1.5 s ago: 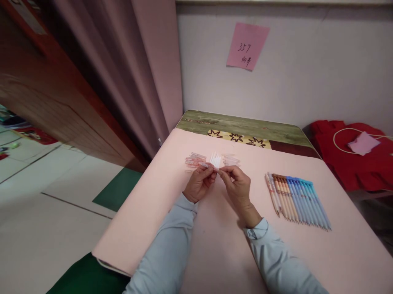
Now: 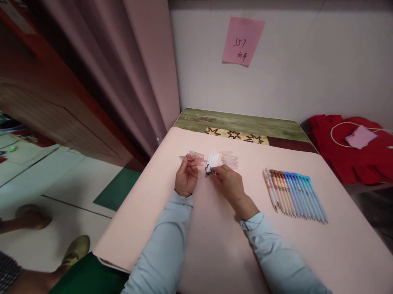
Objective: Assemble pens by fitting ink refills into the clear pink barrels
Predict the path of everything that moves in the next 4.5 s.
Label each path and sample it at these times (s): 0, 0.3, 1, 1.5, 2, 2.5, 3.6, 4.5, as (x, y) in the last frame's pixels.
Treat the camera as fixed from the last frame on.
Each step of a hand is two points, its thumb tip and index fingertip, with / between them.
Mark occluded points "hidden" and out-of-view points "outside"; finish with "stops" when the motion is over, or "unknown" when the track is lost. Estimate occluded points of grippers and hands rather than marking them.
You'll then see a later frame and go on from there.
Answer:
clear pink pen barrel: (187, 159) (188, 158) (191, 158) (191, 158) (195, 159) stops
white ink refill: hidden hidden (217, 165) (217, 162) (214, 158) (201, 162) (206, 165) (207, 165)
left hand: (187, 157)/(189, 157) (188, 157)/(190, 157) (193, 157)/(195, 158) (194, 158)/(196, 157) (198, 160)/(201, 159) stops
right hand: (215, 175)/(212, 170) (215, 172)/(216, 173) (217, 171)/(224, 173) (220, 172)/(222, 175) (218, 170)/(217, 173) (231, 175)/(232, 173) (220, 179)/(221, 182) (217, 175)/(217, 178)

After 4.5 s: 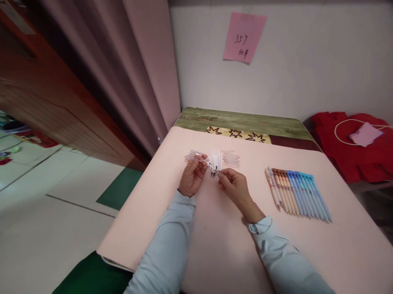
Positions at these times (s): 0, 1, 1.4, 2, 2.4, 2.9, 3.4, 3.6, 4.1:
clear pink pen barrel: (197, 157) (199, 158) (200, 159) (201, 158) (204, 160) (204, 160) stops
translucent pink pen tip section: (225, 176) (223, 173) (225, 167) (225, 172) (220, 172) stops
left hand: (198, 158)/(200, 159) (200, 158)/(202, 159) (207, 162)/(209, 162) (210, 162)/(210, 162) (214, 165)/(214, 167) (215, 165)/(215, 167) (213, 164)/(212, 164) stops
right hand: (218, 175)/(219, 177) (218, 175)/(220, 175) (224, 170)/(224, 170) (221, 173)/(223, 172) stops

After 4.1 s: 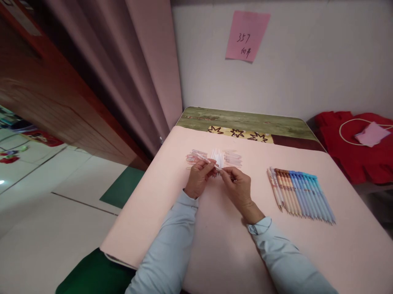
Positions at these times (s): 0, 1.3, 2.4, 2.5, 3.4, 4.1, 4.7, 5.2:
left hand: (215, 164)/(215, 163) (214, 164)/(214, 162) (215, 164)/(215, 163) (214, 164)/(214, 163) (216, 164)/(216, 165) (216, 164)/(205, 150) (210, 160)/(195, 148) (209, 160)/(196, 149)
right hand: (222, 171)/(222, 172) (223, 171)/(223, 175) (226, 170)/(222, 179) (221, 172)/(222, 172) (219, 173)/(220, 177) (218, 176)/(219, 179) (231, 167)/(220, 171) (236, 164)/(222, 171)

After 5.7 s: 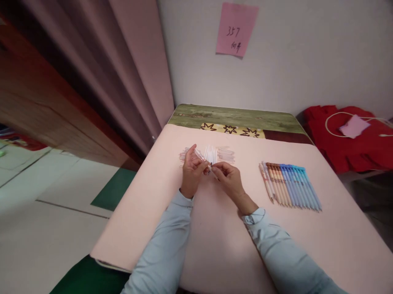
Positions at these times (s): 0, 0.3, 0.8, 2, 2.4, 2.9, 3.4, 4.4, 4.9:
clear pink pen barrel: (201, 158) (204, 157) (258, 174) (259, 178) stops
translucent pink pen tip section: (213, 171) (215, 170) (263, 189) (265, 198) stops
clear pink pen barrel: hidden hidden hidden (189, 167) (207, 162) (220, 157) (214, 155) (209, 154) (210, 153)
left hand: (209, 162)/(196, 146) (212, 164)/(198, 145) (195, 157)/(195, 154) (161, 167)/(167, 164) (177, 163)/(178, 162) (225, 161)/(223, 154) (221, 160)/(218, 151) (215, 156)/(204, 143) (215, 156)/(206, 149)
right hand: (213, 169)/(212, 171) (212, 170)/(212, 172) (264, 188)/(265, 190) (196, 169)/(196, 168) (213, 169)/(213, 169) (227, 163)/(227, 162) (223, 162)/(223, 160) (220, 161)/(219, 159) (220, 161)/(220, 159)

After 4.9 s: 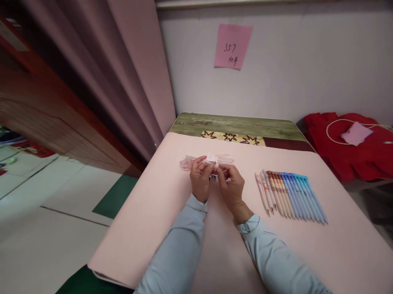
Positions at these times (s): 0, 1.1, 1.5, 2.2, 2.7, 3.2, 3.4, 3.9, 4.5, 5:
clear pink pen barrel: (209, 162) (205, 162) (204, 162) (201, 161) (201, 163) (203, 163) (189, 161) (190, 162) (195, 161) (195, 159)
left hand: (214, 165)/(206, 157) (209, 162)/(209, 166) (209, 162)/(209, 166) (205, 162)/(205, 161) (205, 162)/(206, 162) (207, 163)/(208, 163) (193, 162)/(191, 159) (192, 159)/(192, 156) (196, 159)/(198, 159) (196, 160)/(198, 159)
right hand: (220, 170)/(220, 168) (231, 141)/(231, 143) (230, 140)/(230, 142) (223, 150)/(225, 149) (214, 164)/(213, 164) (216, 159)/(220, 164) (232, 153)/(234, 159) (213, 174)/(217, 176) (219, 171)/(220, 177) (232, 158)/(233, 165)

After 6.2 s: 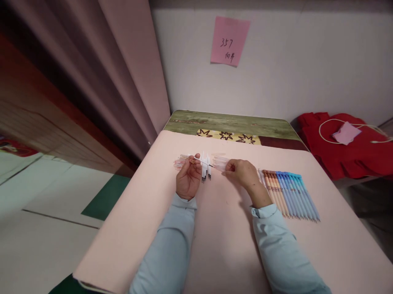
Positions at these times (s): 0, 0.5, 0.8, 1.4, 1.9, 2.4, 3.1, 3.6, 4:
translucent pink pen tip section: hidden hidden hidden (222, 171) (220, 169) (222, 166) (218, 166) (217, 165) (214, 167)
left hand: (188, 160)/(192, 158) (190, 160)/(194, 158) (192, 160)/(196, 159) (190, 160)/(193, 158) (188, 160)/(191, 158) (186, 160)/(189, 158) (189, 159)/(191, 158) (190, 160)/(192, 158) (199, 160)/(203, 159)
right hand: (226, 173)/(229, 173) (230, 171)/(230, 173) (227, 174)/(230, 173) (229, 176)/(228, 173) (227, 172)/(224, 172) (227, 171)/(225, 169) (221, 170)/(220, 170) (222, 170)/(220, 170) (215, 171)/(216, 171)

